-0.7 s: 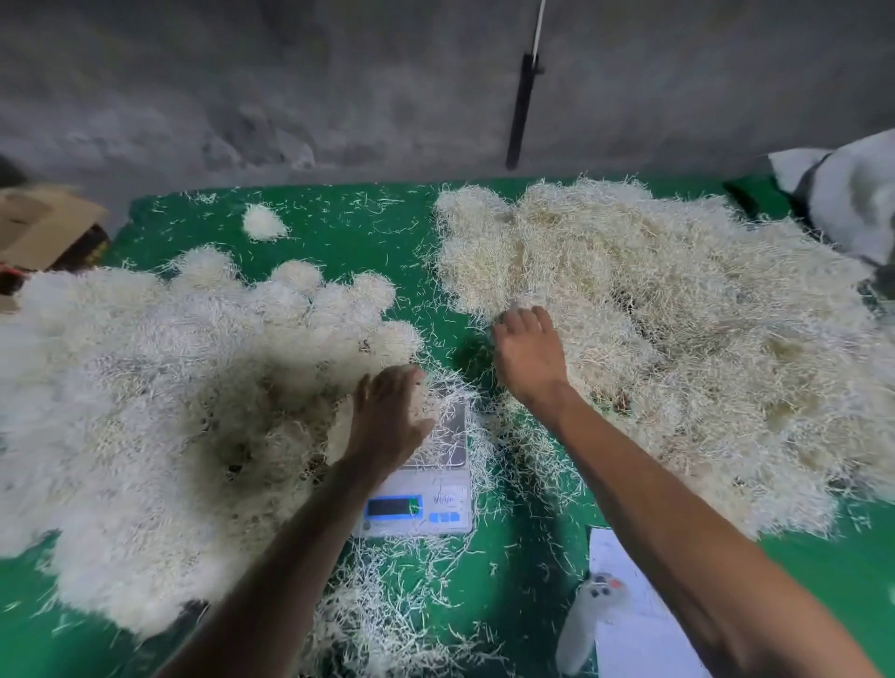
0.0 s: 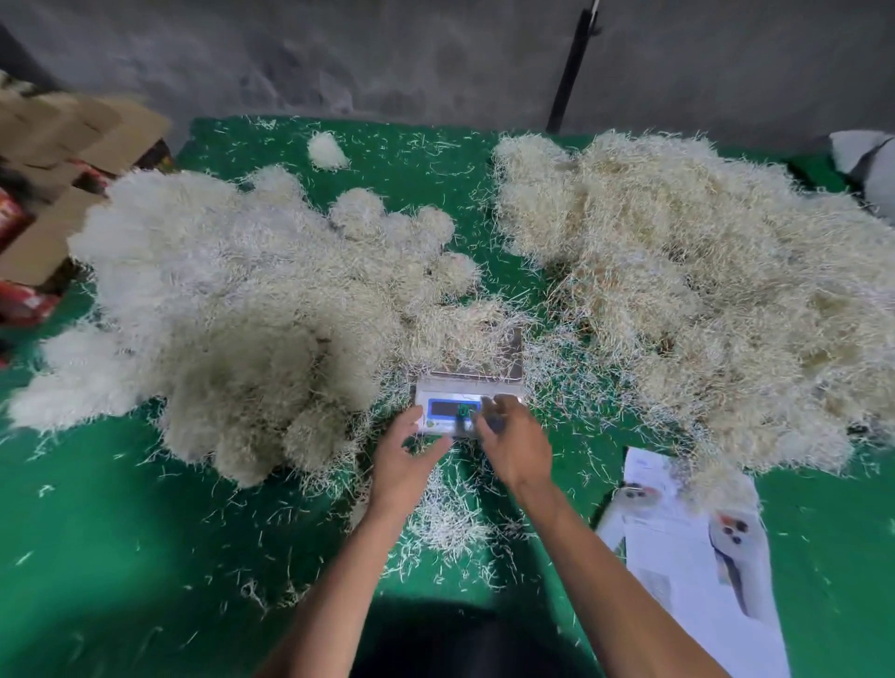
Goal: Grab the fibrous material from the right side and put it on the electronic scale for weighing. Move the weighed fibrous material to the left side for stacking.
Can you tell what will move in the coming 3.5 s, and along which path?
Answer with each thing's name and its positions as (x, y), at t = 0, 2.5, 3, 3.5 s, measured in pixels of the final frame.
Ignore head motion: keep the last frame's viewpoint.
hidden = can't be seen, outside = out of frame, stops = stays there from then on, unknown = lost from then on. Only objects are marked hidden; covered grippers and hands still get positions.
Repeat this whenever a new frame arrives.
small clump of pale shredded fibers: (466, 337) hidden hidden (375, 242)

